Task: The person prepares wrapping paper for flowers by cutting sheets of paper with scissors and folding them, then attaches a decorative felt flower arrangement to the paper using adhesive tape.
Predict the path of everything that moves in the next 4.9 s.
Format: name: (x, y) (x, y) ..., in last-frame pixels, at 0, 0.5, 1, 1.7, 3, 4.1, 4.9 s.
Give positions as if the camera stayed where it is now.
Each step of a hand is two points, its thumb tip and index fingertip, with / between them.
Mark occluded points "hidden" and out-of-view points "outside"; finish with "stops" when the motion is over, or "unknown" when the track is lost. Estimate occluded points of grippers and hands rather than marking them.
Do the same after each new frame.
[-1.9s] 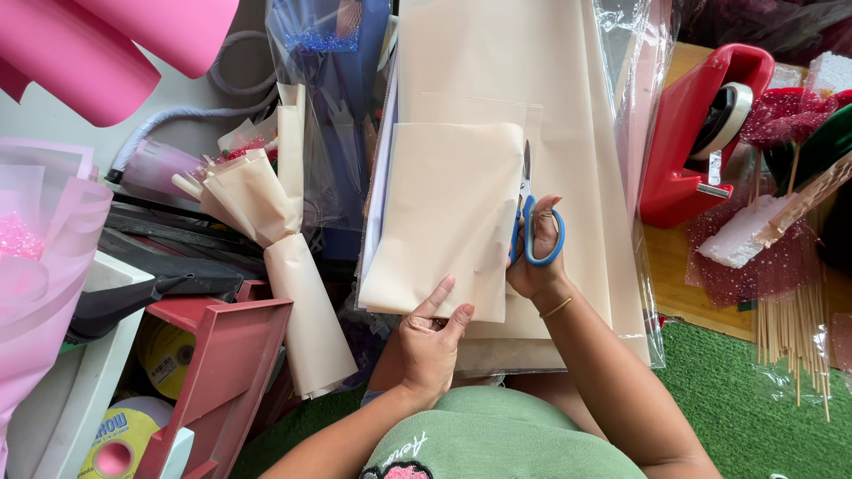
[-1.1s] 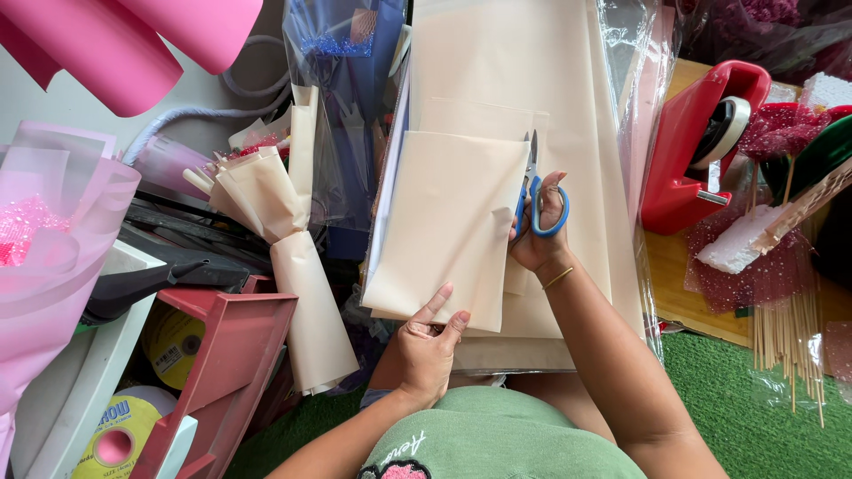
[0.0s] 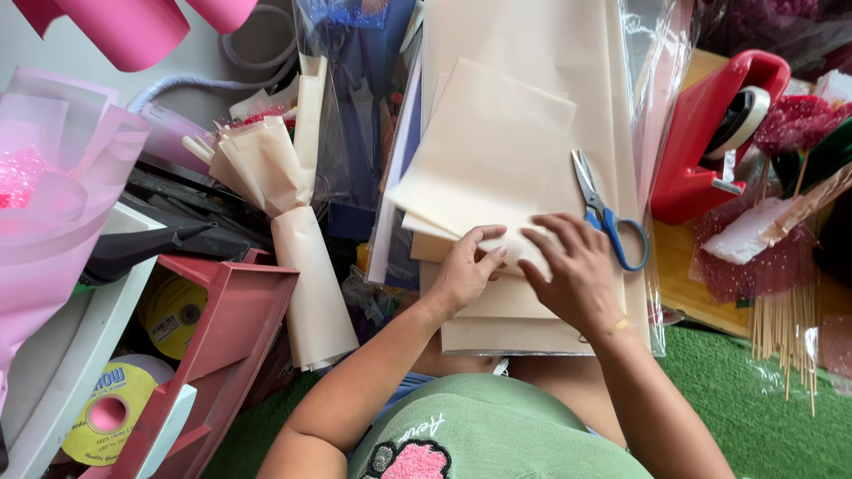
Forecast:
small folded cream paper sheets: (486, 160) (492, 181) (492, 179) (492, 183) (490, 188) (488, 191) (481, 216)
left hand: (505, 248)/(504, 226) (493, 282)/(486, 242) (423, 263)/(432, 246) (437, 263)/(421, 231) (432, 256)/(424, 240) (415, 249)/(410, 254) (476, 346)/(462, 288)
right hand: (523, 259)/(522, 231) (540, 262)/(533, 262) (504, 275)/(502, 262) (533, 273)/(530, 270) (532, 291)/(540, 274) (540, 278)/(532, 274) (524, 274)/(533, 277)

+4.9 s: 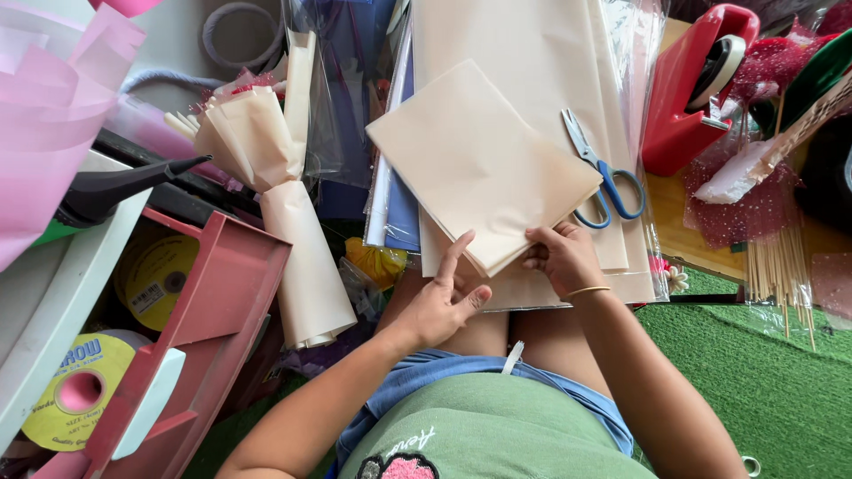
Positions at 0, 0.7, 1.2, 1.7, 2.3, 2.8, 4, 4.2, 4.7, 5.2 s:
blue-handled scissors: (596, 168) (596, 168) (608, 179) (545, 262) (535, 249) (536, 234) (537, 204) (536, 203) (547, 182) (550, 176)
small folded cream paper sheets: (482, 166) (454, 165) (444, 142) (443, 139) (443, 140) (446, 144) (445, 171) (445, 172) stops
left hand: (487, 287)/(468, 235) (497, 229)/(492, 207) (487, 179)/(474, 162) (488, 167)/(470, 150) (498, 176)/(478, 157) (508, 183)/(487, 161) (478, 203)/(490, 185) (465, 206)/(488, 188) (466, 219)/(497, 201) (469, 219)/(498, 203)
right hand: (525, 230)/(534, 234) (562, 178)/(553, 196) (609, 203)/(619, 205) (585, 293)/(522, 284) (566, 266)/(510, 270) (563, 242)/(515, 253) (563, 203)/(516, 222) (561, 203)/(515, 221) (573, 185)/(525, 201) (584, 181)/(522, 192)

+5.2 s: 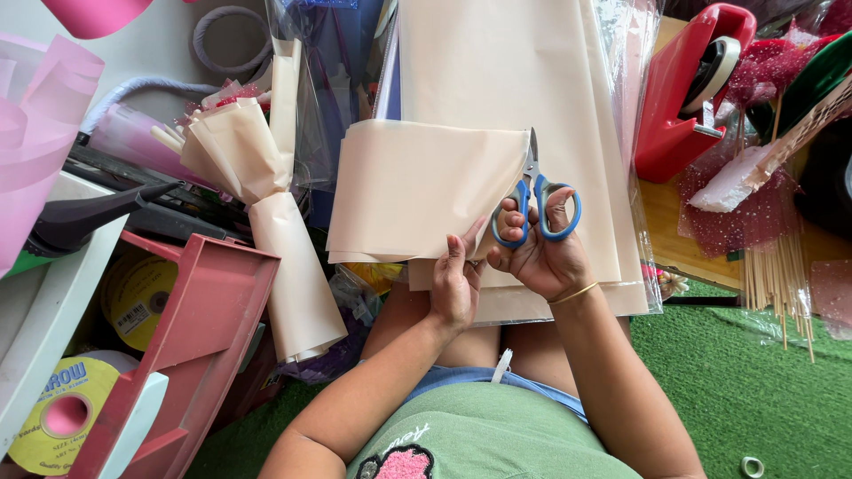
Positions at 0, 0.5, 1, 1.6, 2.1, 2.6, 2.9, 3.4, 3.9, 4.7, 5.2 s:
blue-handled scissors: (534, 185) (567, 175) (541, 278) (519, 277) (515, 256) (508, 230) (512, 216) (524, 196) (530, 185) (535, 279) (519, 275)
small folded cream paper sheets: (423, 190) (438, 175) (426, 154) (424, 156) (421, 167) (421, 170) (422, 179) (425, 191) (422, 192) (422, 158) (423, 160)
left hand: (450, 232)/(481, 213) (460, 224)/(483, 212) (461, 194)/(454, 175) (460, 195)/(450, 175) (465, 204)/(453, 186) (467, 207)/(454, 187) (485, 219)/(469, 196) (487, 243)/(474, 217) (488, 248)/(475, 225) (451, 193)/(444, 177) (458, 195)/(449, 177)
right hand: (567, 191)/(505, 202) (606, 188)/(533, 188) (597, 325)/(507, 296) (571, 314)/(487, 304) (553, 270)/(493, 286) (542, 236)/(486, 259) (542, 217)/(488, 242) (556, 195)/(494, 221) (558, 184)/(502, 209) (596, 325)/(496, 306) (573, 309)/(484, 303)

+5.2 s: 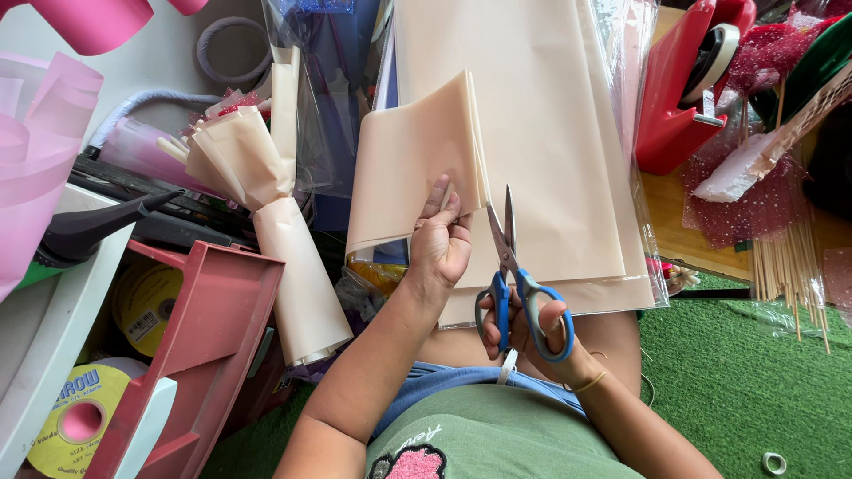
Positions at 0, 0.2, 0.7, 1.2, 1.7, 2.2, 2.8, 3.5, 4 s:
blue-handled scissors: (514, 274) (508, 259) (506, 249) (507, 227) (519, 207) (583, 181) (668, 280) (571, 215) (576, 211)
small folded cream paper sheets: (418, 162) (419, 167) (418, 176) (418, 186) (423, 195) (426, 201) (595, 139) (574, 131) (595, 160)
left hand: (454, 196)/(445, 179) (462, 202)/(453, 185) (466, 213)/(453, 196) (469, 228)/(455, 208) (481, 244)/(466, 223) (472, 257)/(462, 236) (512, 211)/(561, 211) (529, 201)/(535, 182) (527, 186)/(519, 132)
right hand: (567, 307)/(481, 303) (553, 285)/(475, 287) (541, 260)/(481, 281) (537, 233)/(487, 254) (545, 216)/(494, 236) (625, 192)/(554, 201) (683, 319)/(627, 298) (585, 223)/(591, 221) (584, 196)/(594, 206)

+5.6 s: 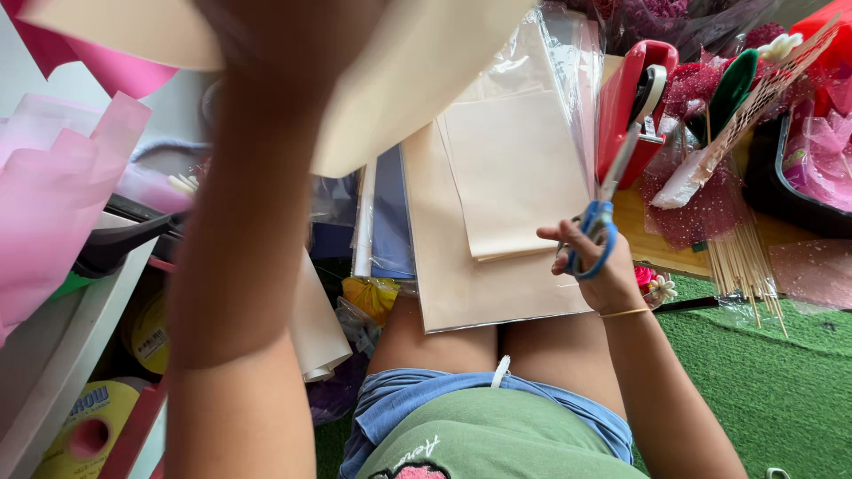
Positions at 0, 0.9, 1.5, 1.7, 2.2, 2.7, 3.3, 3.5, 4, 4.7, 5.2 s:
blue-handled scissors: (600, 209) (591, 190) (586, 192) (580, 178) (575, 248) (551, 320) (547, 315) (546, 307) (548, 290) (535, 274) (529, 293)
large cream wrapping paper sheet: (379, 60) (456, 167) (469, 155) (472, 150) (435, 141) (442, 128) (443, 132) (444, 132) (442, 137) (436, 144) (445, 154)
left hand: (459, 30)/(454, 16) (516, 357)/(525, 318) (496, 276)/(488, 247) (507, 265)/(495, 242) (494, 248)/(481, 234) (514, 223)/(494, 207) (516, 226)/(496, 208) (518, 230)/(500, 213) (519, 234)/(502, 218) (514, 251)/(491, 229) (474, 259)/(458, 241)
right hand: (563, 223)/(570, 233) (540, 203)/(562, 209) (536, 196)/(557, 207) (530, 193)/(549, 201) (558, 266)/(544, 271) (597, 328)/(528, 357) (589, 325)/(522, 350) (585, 318)/(518, 342) (591, 294)/(530, 325) (573, 271)/(512, 298) (565, 296)/(499, 317)

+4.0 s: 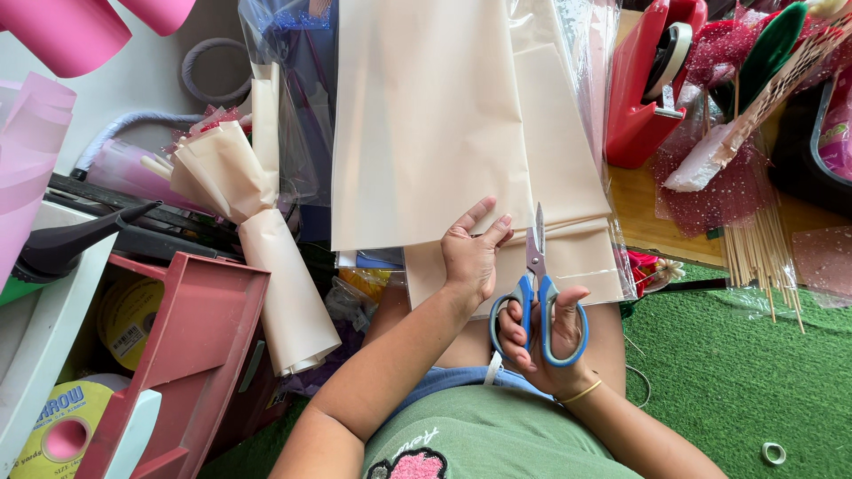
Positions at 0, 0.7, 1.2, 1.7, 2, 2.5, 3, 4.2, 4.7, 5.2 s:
blue-handled scissors: (538, 282) (526, 263) (518, 284) (520, 258) (518, 228) (512, 195) (512, 170) (515, 117) (507, 106) (514, 86)
large cream wrapping paper sheet: (429, 109) (421, 117) (429, 128) (426, 129) (423, 129) (417, 129) (416, 114) (419, 131) (412, 136) (418, 142)
left hand: (510, 219)/(492, 200) (503, 238)/(480, 213) (459, 247)/(443, 227) (467, 256)/(434, 225) (464, 264)/(428, 230) (458, 276)/(424, 241) (456, 275)/(422, 241) (451, 295)/(417, 261) (443, 301)/(411, 266) (443, 309)/(408, 270)
right hand: (583, 288)/(517, 319) (567, 260)/(501, 288) (555, 289)/(486, 309) (554, 255)/(487, 279) (551, 225)/(488, 255) (542, 191)/(487, 228) (546, 162)/(490, 208) (552, 105)/(498, 150) (544, 91)/(486, 140) (551, 68)/(499, 110)

